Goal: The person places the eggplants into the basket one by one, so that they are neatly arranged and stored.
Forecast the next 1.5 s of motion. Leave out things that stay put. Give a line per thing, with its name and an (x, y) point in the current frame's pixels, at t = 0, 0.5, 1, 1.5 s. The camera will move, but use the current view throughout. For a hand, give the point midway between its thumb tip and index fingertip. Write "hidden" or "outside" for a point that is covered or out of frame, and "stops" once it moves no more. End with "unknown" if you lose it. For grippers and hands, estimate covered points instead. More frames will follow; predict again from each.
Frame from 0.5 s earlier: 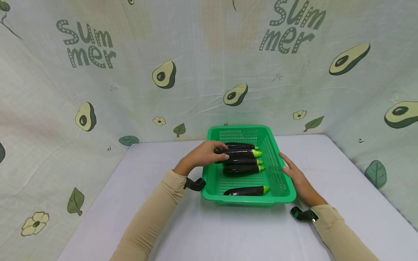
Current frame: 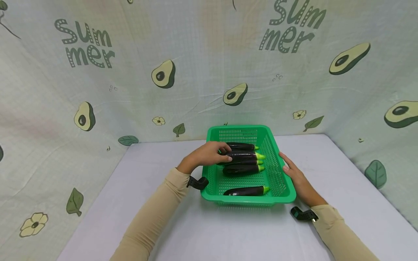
dark purple eggplant with green stem: (242, 157) (246, 159) (250, 164) (251, 165)
left hand: (233, 157) (237, 160) (242, 165) (242, 166)

